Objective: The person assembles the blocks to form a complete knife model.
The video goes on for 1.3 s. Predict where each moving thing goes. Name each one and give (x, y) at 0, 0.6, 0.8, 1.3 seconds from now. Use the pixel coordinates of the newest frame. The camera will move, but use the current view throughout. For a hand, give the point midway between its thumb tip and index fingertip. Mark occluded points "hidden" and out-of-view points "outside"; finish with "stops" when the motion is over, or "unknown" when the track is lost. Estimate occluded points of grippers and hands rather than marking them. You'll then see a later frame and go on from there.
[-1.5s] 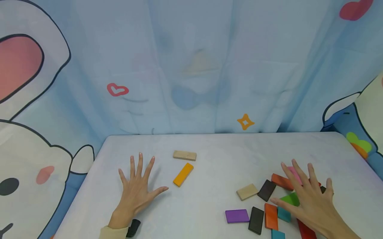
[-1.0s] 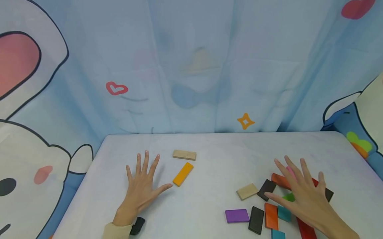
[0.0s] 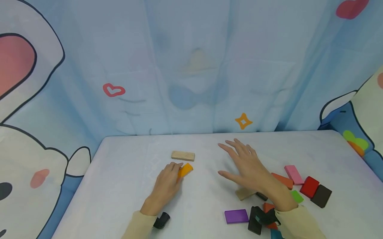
right hand: (229, 157) (211, 154) (204, 151) (193, 156)

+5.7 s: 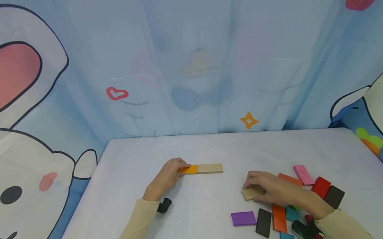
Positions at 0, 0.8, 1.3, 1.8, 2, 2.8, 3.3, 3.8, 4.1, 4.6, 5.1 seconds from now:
short natural wood block: (253, 193) (234, 168) stops
purple block: (244, 218) hidden hidden hidden hidden (243, 219) (244, 221) (244, 221) (250, 196) (257, 169) (253, 167)
right hand: (256, 195) (239, 167) (236, 167) (236, 167) (237, 167) (246, 220) (247, 224) (247, 222) (253, 199) (261, 169) (256, 166)

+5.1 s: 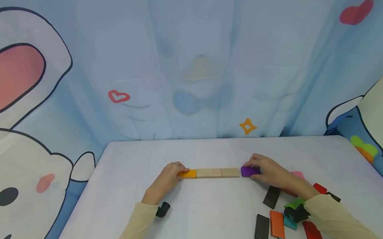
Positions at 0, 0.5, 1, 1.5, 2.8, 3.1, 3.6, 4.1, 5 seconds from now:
orange block: (288, 188) (288, 188) (288, 188) (288, 185) (276, 172) (271, 171) stops
right hand: (254, 171) (252, 171) (259, 168) (283, 183) (277, 173) (272, 172) (269, 172) (269, 172) (277, 197)

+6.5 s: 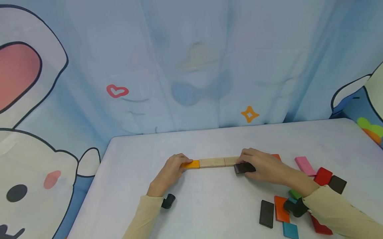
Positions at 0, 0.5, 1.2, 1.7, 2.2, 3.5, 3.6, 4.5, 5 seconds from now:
dark brown block: (245, 168) (238, 169) stops
black block: (267, 214) (267, 214) (267, 214) (267, 214) (267, 214) (266, 216) (264, 215) (224, 170) (219, 171)
right hand: (250, 168) (244, 168) (243, 170) (243, 170) (244, 169) (270, 218) (268, 217) (228, 170) (224, 170)

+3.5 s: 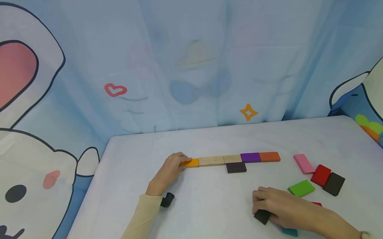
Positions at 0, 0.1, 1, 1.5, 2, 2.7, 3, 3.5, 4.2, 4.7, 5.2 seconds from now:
black block: (265, 213) (263, 212) (223, 168) (218, 169) (218, 172) (218, 170) stops
bright orange block: (278, 208) (278, 208) (278, 208) (278, 208) (278, 208) (278, 208) (278, 208) (278, 208) (278, 208) (277, 206) (260, 196)
right hand: (269, 216) (267, 215) (227, 168) (223, 169) (223, 171) (224, 169) (224, 167) (245, 167) (281, 203) (281, 210) (264, 197)

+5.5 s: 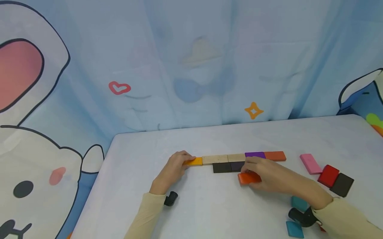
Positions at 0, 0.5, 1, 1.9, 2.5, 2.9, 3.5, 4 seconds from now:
bright orange block: (250, 178) (242, 174) (241, 175) stops
green block: (309, 189) (309, 189) (309, 189) (309, 189) (309, 189) (309, 191) (299, 189) (231, 172)
right hand: (254, 181) (247, 174) (247, 175) (249, 176) (283, 183) (309, 190) (299, 186) (243, 173)

